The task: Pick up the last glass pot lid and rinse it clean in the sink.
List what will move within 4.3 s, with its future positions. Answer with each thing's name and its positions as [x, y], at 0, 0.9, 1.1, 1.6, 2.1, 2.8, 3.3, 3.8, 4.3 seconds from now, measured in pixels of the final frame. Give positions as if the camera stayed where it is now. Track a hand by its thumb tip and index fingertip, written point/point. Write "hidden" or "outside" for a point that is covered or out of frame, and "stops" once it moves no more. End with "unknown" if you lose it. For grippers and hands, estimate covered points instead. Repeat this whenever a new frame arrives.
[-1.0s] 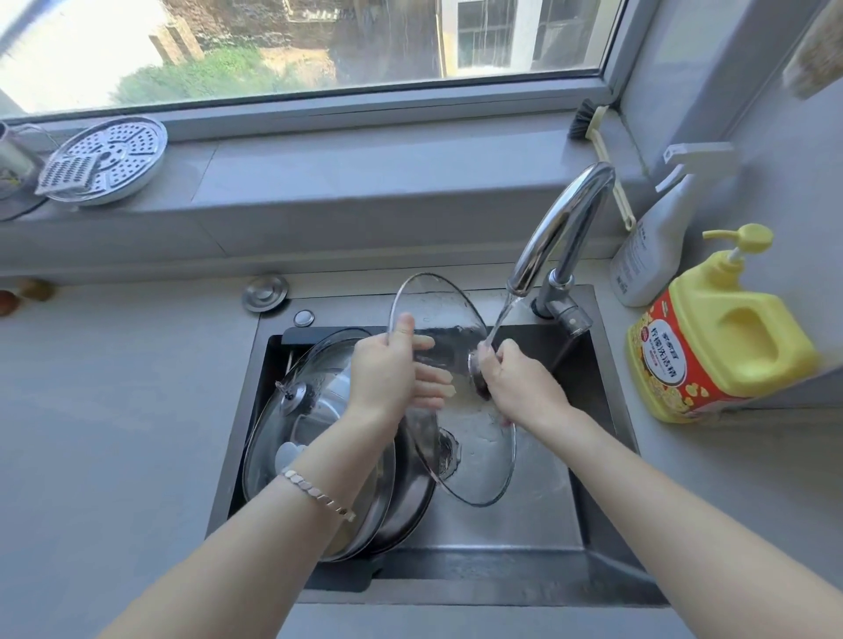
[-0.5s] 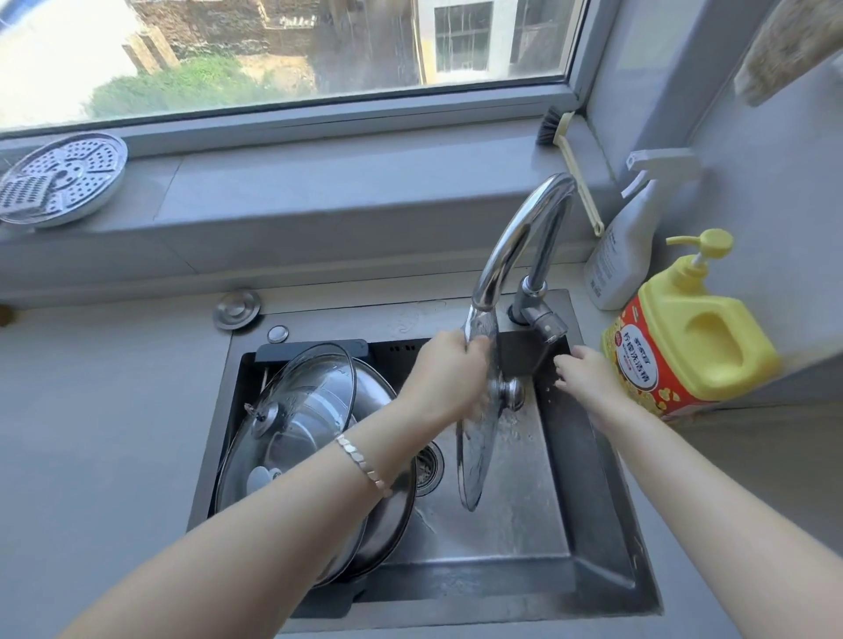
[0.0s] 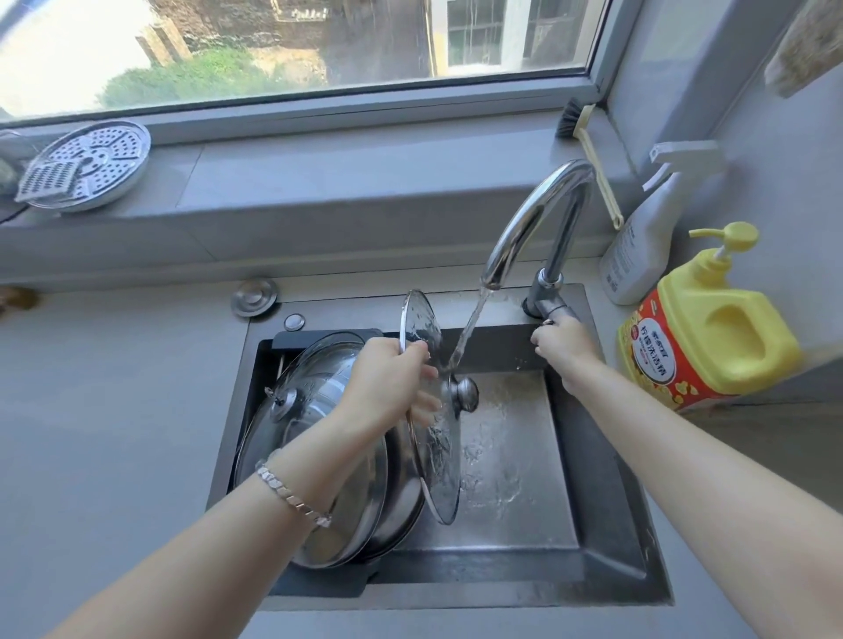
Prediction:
large glass pot lid with steel knob: [433, 406] [541, 449] [533, 469] [465, 503] [402, 472] [353, 423] [346, 424] [332, 446] [312, 499]
left hand: [424, 344]/[433, 363] [406, 441]/[426, 437] [381, 460]/[399, 443] [303, 485]/[317, 470] [217, 529]/[234, 524] [203, 529]/[210, 517] [207, 543]/[223, 520] [224, 523]/[256, 498] [223, 512]/[253, 492]
right hand: [533, 334]/[532, 322] [548, 397]/[545, 425] [537, 410]/[537, 441] [464, 442]/[477, 457] [361, 430]/[390, 418] [322, 391]/[340, 378] [317, 392]/[334, 380] [279, 429]/[302, 409] [276, 527]/[274, 495]

